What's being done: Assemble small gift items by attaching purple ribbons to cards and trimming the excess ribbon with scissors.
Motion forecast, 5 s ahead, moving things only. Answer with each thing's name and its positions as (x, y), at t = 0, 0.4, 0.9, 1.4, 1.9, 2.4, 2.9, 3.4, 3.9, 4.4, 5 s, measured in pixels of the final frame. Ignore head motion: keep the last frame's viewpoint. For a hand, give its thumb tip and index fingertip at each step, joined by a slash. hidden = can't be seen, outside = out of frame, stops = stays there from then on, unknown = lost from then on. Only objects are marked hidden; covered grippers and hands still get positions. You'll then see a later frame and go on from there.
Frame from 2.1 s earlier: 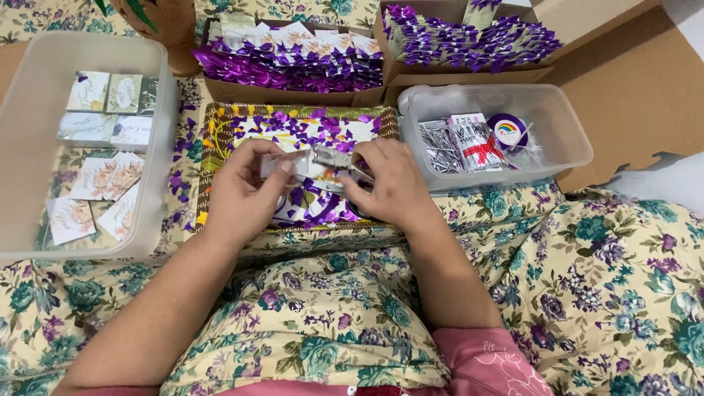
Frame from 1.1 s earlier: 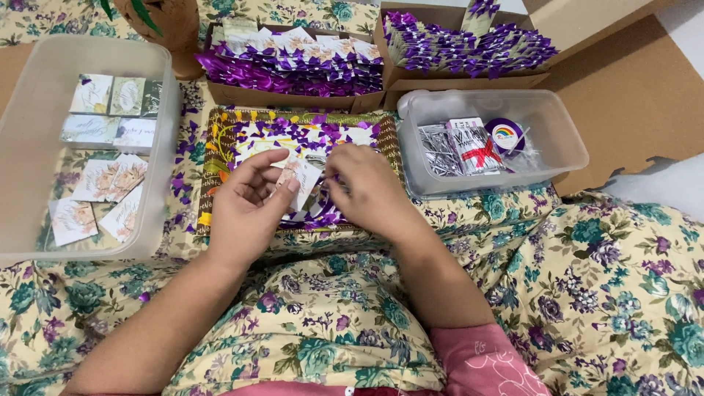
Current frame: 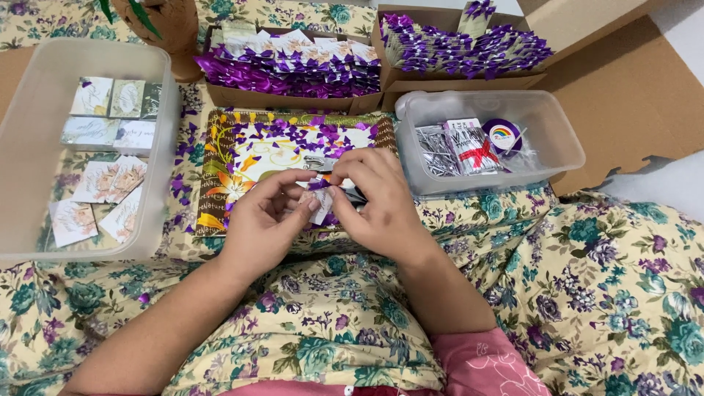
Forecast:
small white floral card: (319, 206) (317, 215) (314, 214) (317, 225) (318, 230) (317, 228) (323, 234) (324, 246) (323, 235) stops
small purple ribbon bow: (319, 184) (314, 192) (318, 197) hidden hidden hidden (334, 216) (336, 221) (327, 206) (329, 213) (320, 203)
left hand: (313, 203)/(310, 175) (314, 198)/(312, 188) (307, 195)/(307, 190) (317, 203)/(316, 199) (316, 201)/(313, 202) (312, 200)/(311, 199) (325, 213)/(326, 209) (326, 226)/(328, 222) (324, 215)/(325, 209) (327, 217)/(329, 209) (320, 212)/(320, 204)
right hand: (333, 186)/(332, 185) (327, 195)/(324, 190) (343, 193)/(326, 177) (325, 208)/(320, 200) (321, 209)/(323, 186) (315, 209)/(317, 199) (335, 206)/(327, 191) (342, 205)/(363, 204) (336, 212)/(345, 180) (335, 215)/(351, 191) (327, 207)/(324, 200)

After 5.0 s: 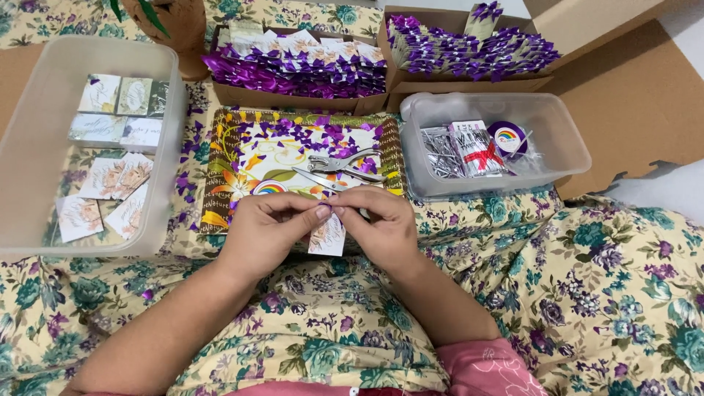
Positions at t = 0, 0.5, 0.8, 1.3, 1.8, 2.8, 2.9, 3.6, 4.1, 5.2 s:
small white floral card: (327, 236) (329, 237) (327, 234) (329, 233) (330, 232) (330, 235) (329, 235) (330, 233) (336, 220) hidden
left hand: (324, 212)/(324, 205) (326, 214)/(326, 208) (325, 210)/(324, 203) (331, 215)/(331, 205) (329, 213)/(332, 204) (329, 215)/(332, 206) (330, 215)/(332, 206) (327, 221)/(325, 196) (324, 219)/(323, 181) (314, 212)/(319, 193)
right hand: (332, 207)/(329, 201) (332, 214)/(332, 201) (334, 215)/(333, 207) (337, 217)/(339, 206) (339, 212)/(348, 189) (338, 214)/(335, 207) (338, 219)/(335, 209) (345, 210)/(339, 205) (350, 195)/(346, 197) (354, 54)/(338, 55)

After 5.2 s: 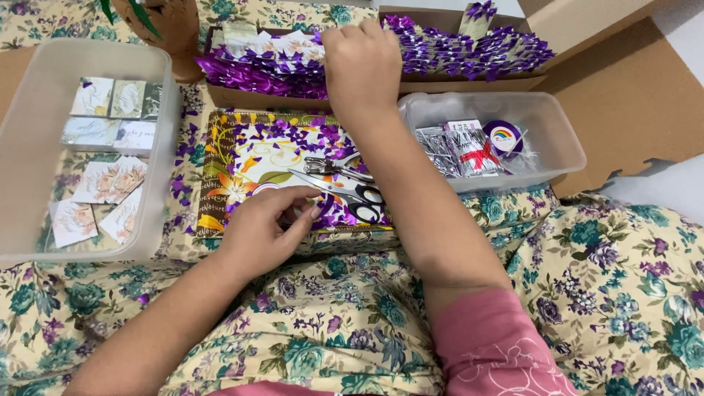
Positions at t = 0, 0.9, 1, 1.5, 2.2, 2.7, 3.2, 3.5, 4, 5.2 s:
purple ribbon spool with rainbow label: (265, 189) (265, 189) (265, 189) (265, 189) (265, 189) (277, 201) hidden hidden hidden hidden
purple satin ribbon strip: hidden hidden hidden hidden hidden hidden (307, 204) (317, 193) (334, 220) (336, 229)
left hand: (314, 212)/(319, 193) (317, 221)/(319, 203) (318, 222)/(320, 204) (318, 222)/(319, 205) (315, 221)/(317, 205) (281, 211)/(292, 200) (284, 212)/(295, 195) (279, 209)/(282, 168) (330, 225)/(339, 233) (330, 233)/(338, 184)
right hand: (353, 54)/(336, 55) (261, 52)/(255, 67) (257, 55)/(253, 67) (252, 57)/(234, 55) (271, 52)/outside (323, 194)/(305, 196) (338, 199)/(334, 202) (362, 189)/(356, 191) (342, 216)/(336, 218) (336, 216)/(334, 225)

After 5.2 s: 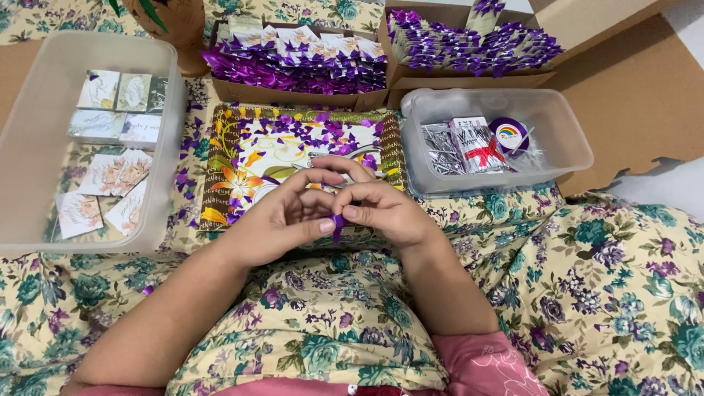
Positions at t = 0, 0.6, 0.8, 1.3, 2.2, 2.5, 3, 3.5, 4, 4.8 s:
black-handled scissors: (328, 178) (328, 178) (328, 178) (328, 178) (328, 178) (328, 178) (328, 178) (328, 178) (343, 185) (366, 180)
purple satin ribbon strip: (337, 223) (329, 207) (328, 204) (324, 194) (329, 201) (333, 209) (333, 203) (334, 199) (310, 163) (303, 155)
left hand: (331, 228)/(339, 179) (324, 213)/(328, 174) (319, 205)/(322, 175) (316, 201)/(315, 184) (312, 198)/(316, 177) (316, 213)/(329, 174) (321, 208)/(333, 180) (314, 210)/(330, 211) (299, 192)/(307, 182) (311, 192)/(308, 161)
right hand: (337, 211)/(334, 220) (338, 204)/(340, 205) (334, 204)/(336, 198) (342, 194)/(341, 187) (348, 200)/(346, 168) (345, 199)/(337, 168) (348, 187)/(352, 138) (344, 181)/(363, 172) (371, 203)/(365, 190) (320, 228)/(338, 175)

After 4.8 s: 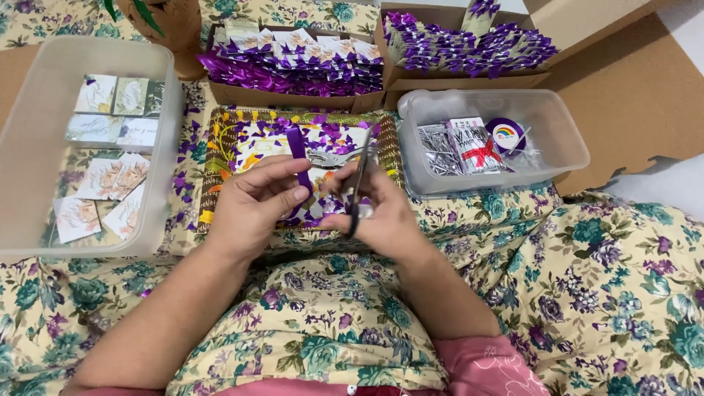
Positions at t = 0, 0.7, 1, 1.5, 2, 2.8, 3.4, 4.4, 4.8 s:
black-handled scissors: (359, 181) (346, 178) (383, 161) (380, 152) (354, 204) (341, 220) (339, 222) (363, 177) (356, 184)
purple satin ribbon strip: (299, 157) (301, 175) (333, 190) (330, 203) (295, 168) (315, 191) (315, 192) (322, 188) (312, 205)
left hand: (307, 194)/(304, 163) (304, 197)/(303, 170) (314, 213)/(331, 200) (316, 221)/(334, 209) (291, 203)/(293, 171) (306, 221)/(316, 190) (305, 221)/(318, 190) (325, 205)/(317, 184) (303, 185)/(289, 158)
right hand: (317, 229)/(334, 176) (311, 219)/(327, 188) (335, 194)/(360, 168) (338, 187)/(358, 163) (366, 248)/(363, 210) (349, 260)/(338, 217) (349, 261)/(337, 216) (326, 209)/(340, 188) (321, 220)/(335, 203)

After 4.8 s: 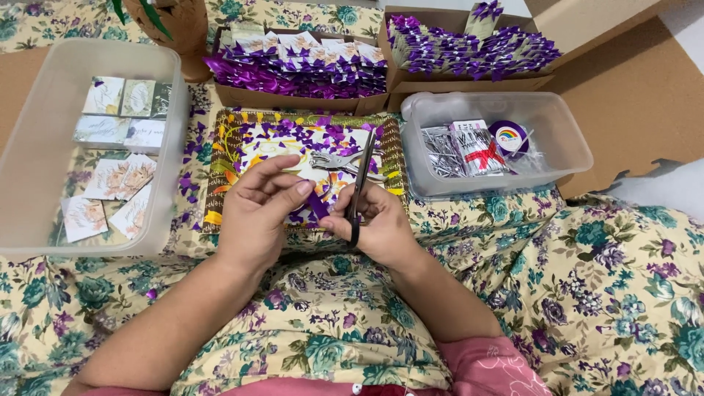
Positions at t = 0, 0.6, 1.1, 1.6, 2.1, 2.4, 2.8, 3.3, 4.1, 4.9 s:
black-handled scissors: (360, 184) (360, 188) (386, 166) (387, 177) (374, 170) (376, 162) (362, 208) (356, 201) (341, 206) (341, 208)
purple satin ribbon strip: (316, 205) (324, 205) (318, 192) (325, 197) (339, 211) (340, 207) (333, 203) (333, 201) (301, 201) (296, 202)
left hand: (306, 186)/(293, 158) (332, 223)/(333, 173) (322, 195)/(319, 166) (324, 199)/(324, 176) (332, 213)/(340, 208) (332, 210)/(338, 205) (324, 205)/(325, 199) (322, 202)/(326, 199) (312, 202)/(315, 195) (315, 202)/(316, 201)
right hand: (324, 219)/(338, 203) (342, 228)/(350, 206) (340, 204)/(359, 182) (339, 206)/(359, 188) (341, 214)/(351, 188) (342, 208)/(354, 184) (332, 214)/(345, 199) (338, 206)/(342, 196) (344, 239)/(348, 201) (340, 238)/(349, 204)

